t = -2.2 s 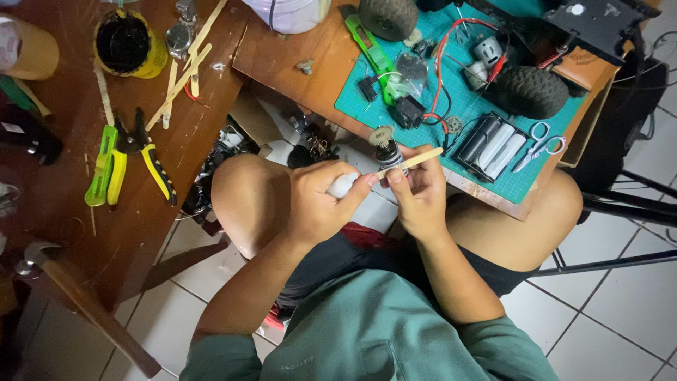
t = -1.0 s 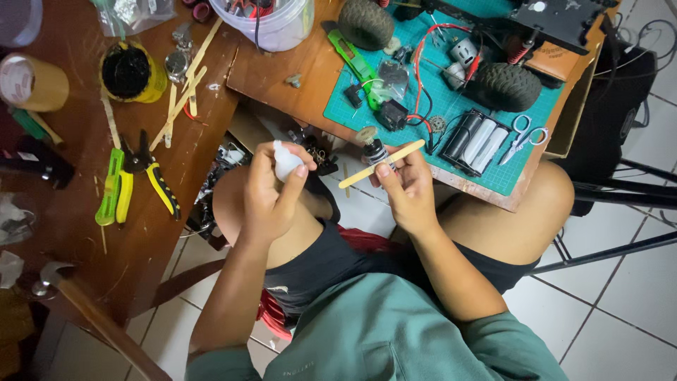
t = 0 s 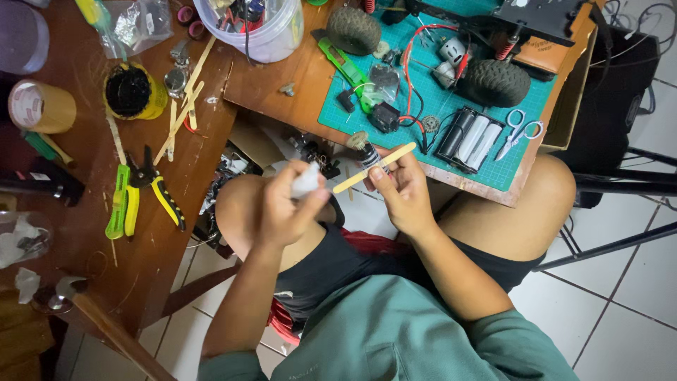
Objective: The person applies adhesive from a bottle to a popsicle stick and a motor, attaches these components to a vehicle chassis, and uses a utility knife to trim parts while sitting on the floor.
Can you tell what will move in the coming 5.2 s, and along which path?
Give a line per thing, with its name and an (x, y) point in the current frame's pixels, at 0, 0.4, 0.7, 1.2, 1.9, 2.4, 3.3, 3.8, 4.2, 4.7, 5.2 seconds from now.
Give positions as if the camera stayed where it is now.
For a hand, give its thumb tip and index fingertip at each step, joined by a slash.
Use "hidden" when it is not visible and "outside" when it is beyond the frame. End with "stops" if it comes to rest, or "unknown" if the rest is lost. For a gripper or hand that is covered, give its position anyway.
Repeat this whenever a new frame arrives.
white glue bottle: (306, 181) (320, 198) (326, 198) (330, 197) (319, 188) (286, 162) (277, 166) (271, 175) (205, 157) (318, 233) (325, 226)
geared motor with popsicle stick: (372, 165) (377, 180) (380, 185) (380, 185) (383, 183) (364, 189) (354, 209) (355, 209) (358, 209) (362, 207) (363, 204)
left hand: (323, 190)/(317, 181) (316, 207)/(316, 192) (322, 206)/(319, 187) (326, 205)/(322, 189) (315, 195)/(317, 178) (311, 173)/(303, 166) (302, 168)/(291, 162) (298, 176)/(288, 170) (229, 162)/(224, 144) (312, 243)/(311, 228) (317, 235)/(317, 225)
right hand: (374, 171)/(373, 150) (384, 186)/(387, 177) (387, 195)/(390, 177) (384, 196)/(387, 175) (387, 194)/(392, 176) (368, 197)/(371, 178) (354, 221)/(356, 201) (369, 211)/(362, 200) (370, 213)/(364, 197) (372, 213)/(368, 194) (372, 211)/(368, 191)

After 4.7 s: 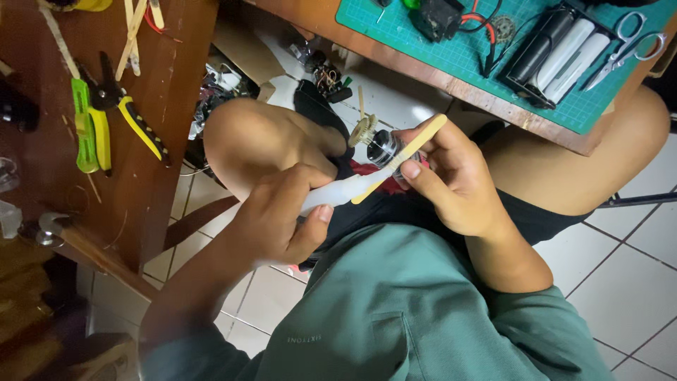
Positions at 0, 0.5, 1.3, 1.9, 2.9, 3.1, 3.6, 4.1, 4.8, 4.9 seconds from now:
white glue bottle: (336, 193) (345, 184) (338, 181) (310, 113) (300, 156) (303, 154) (227, 77) (219, 133) (332, 159) (330, 160)
geared motor with popsicle stick: (394, 157) (396, 153) (394, 150) (402, 157) (392, 172) (392, 168) (434, 142) (431, 130) (423, 129) (422, 131)
left hand: (328, 206)/(327, 186) (335, 196)/(335, 182) (328, 194)/(327, 179) (340, 128)/(340, 123) (334, 146)/(317, 155) (334, 143)/(314, 150) (272, 72)/(252, 87) (265, 111)/(260, 109) (373, 154)/(363, 153) (373, 156)/(365, 153)
right hand: (407, 166)/(403, 138) (407, 163)/(403, 134) (407, 162)/(403, 132) (411, 175)/(406, 136) (407, 159)/(396, 157) (408, 156)/(394, 154) (458, 133)/(441, 124) (461, 134)/(439, 66) (457, 127)/(435, 76) (459, 128)/(437, 76)

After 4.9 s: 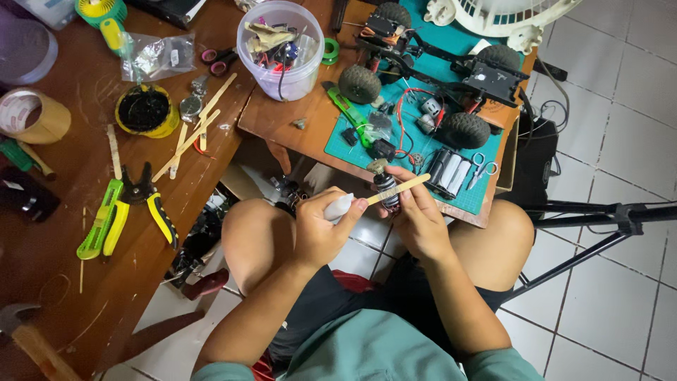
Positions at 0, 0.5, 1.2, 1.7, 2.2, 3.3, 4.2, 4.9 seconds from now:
white glue bottle: (337, 207) (334, 206) (339, 228) (343, 223) (329, 198) (382, 220) (376, 206) (290, 116)
geared motor with popsicle stick: (387, 192) (383, 189) (384, 257) (385, 256) (400, 238) (405, 248) (398, 249) (406, 211)
left hand: (364, 202)/(357, 204) (359, 199)/(350, 203) (368, 237)/(366, 225) (370, 232)/(368, 220) (329, 216)/(328, 199) (353, 242)/(356, 229) (344, 225)/(343, 216) (286, 131)/(284, 121)
right hand: (406, 191)/(390, 169) (398, 195)/(382, 171) (391, 272)/(384, 234) (393, 269)/(385, 237) (406, 258)/(386, 223) (424, 262)/(378, 237) (417, 262)/(374, 240) (408, 229)/(398, 190)

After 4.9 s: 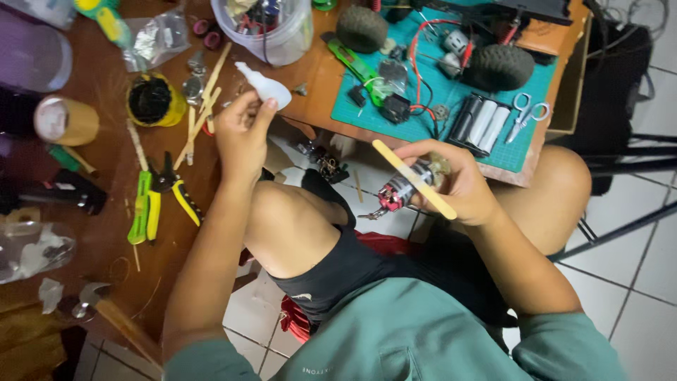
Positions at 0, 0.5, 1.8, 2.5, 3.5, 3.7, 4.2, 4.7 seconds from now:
geared motor with popsicle stick: (409, 183) (415, 173) (400, 186) (402, 185) (397, 188) (397, 182) stops
left hand: (273, 103)/(271, 92) (278, 98)/(274, 91) (410, 233)/(384, 142) (417, 235)/(389, 145) (401, 246)/(381, 140) (378, 204)/(383, 136) (382, 194)/(390, 143) (361, 153)/(378, 155)
right hand: (411, 205)/(400, 158) (411, 194)/(408, 145) (403, 200)/(407, 161) (408, 198)/(416, 174) (400, 204)/(404, 173) (396, 200)/(402, 169) (392, 193)/(402, 165) (405, 183)/(401, 148)

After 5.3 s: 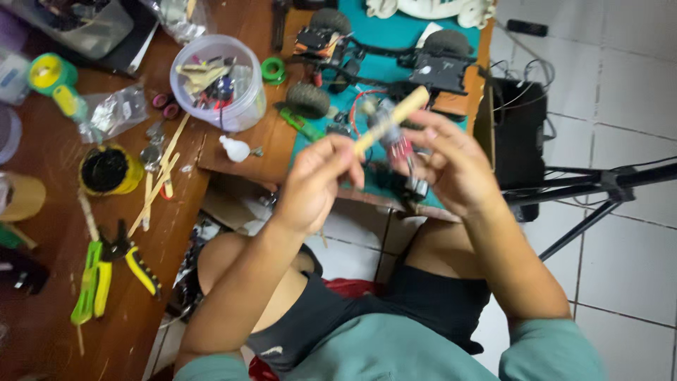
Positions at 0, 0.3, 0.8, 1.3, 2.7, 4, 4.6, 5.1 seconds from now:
geared motor with popsicle stick: (388, 126) (376, 50) (373, 37) (374, 55) (377, 14) outside outside outside
RC car chassis with wheels: (381, 68) (381, 68) (381, 68) (381, 68) (369, 40) outside outside outside
loose black wheel with axle: hidden hidden hidden hidden hidden hidden (239, 17) (256, 28)
left hand: (346, 152)/(355, 155) (354, 79)/(364, 81) (354, 71)/(364, 72) (367, 80)/(375, 82) (376, 45)/(375, 50) outside outside (356, 26)/(358, 40)
right hand: (433, 134)/(415, 120) (487, 41)/(487, 12) (421, 8)/outside (387, 28)/(383, 22) (379, 14)/outside outside outside outside

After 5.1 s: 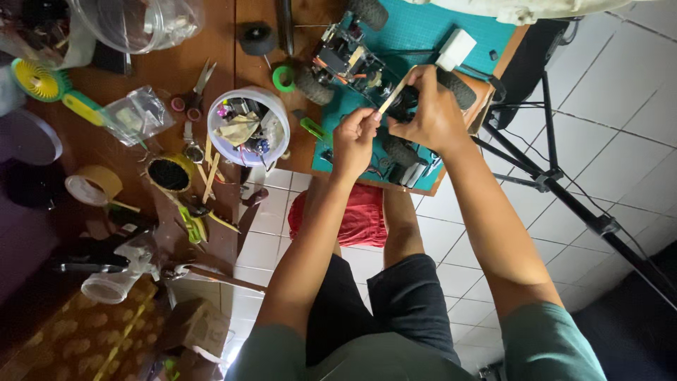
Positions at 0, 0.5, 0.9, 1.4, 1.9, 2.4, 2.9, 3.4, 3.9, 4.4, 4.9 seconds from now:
geared motor with popsicle stick: (395, 96) (392, 94) (389, 89) (384, 95) (382, 93) (382, 91) (393, 102) (406, 150) (412, 201) (420, 206) (436, 251)
RC car chassis with wheels: (386, 90) (384, 94) (381, 90) (381, 90) (381, 90) (378, 88) (386, 100) (399, 142) (402, 183) (408, 188) (423, 228)
left hand: (378, 115)/(378, 117) (371, 112)/(375, 111) (371, 111)/(376, 113) (370, 110)/(374, 110) (367, 108)/(372, 111) (367, 101)/(372, 102) (377, 114)/(380, 108) (390, 161)/(387, 151) (395, 205)/(392, 196) (401, 211)/(399, 200) (417, 256)/(412, 244)
right hand: (388, 118)/(414, 77) (387, 124)/(417, 76) (409, 81)/(423, 64) (394, 74)/(397, 74) (391, 72)/(397, 72) (390, 71)/(390, 73) (401, 84)/(400, 84) (421, 140)/(416, 137) (434, 194)/(426, 202) (445, 200)/(435, 208) (462, 248)/(452, 255)

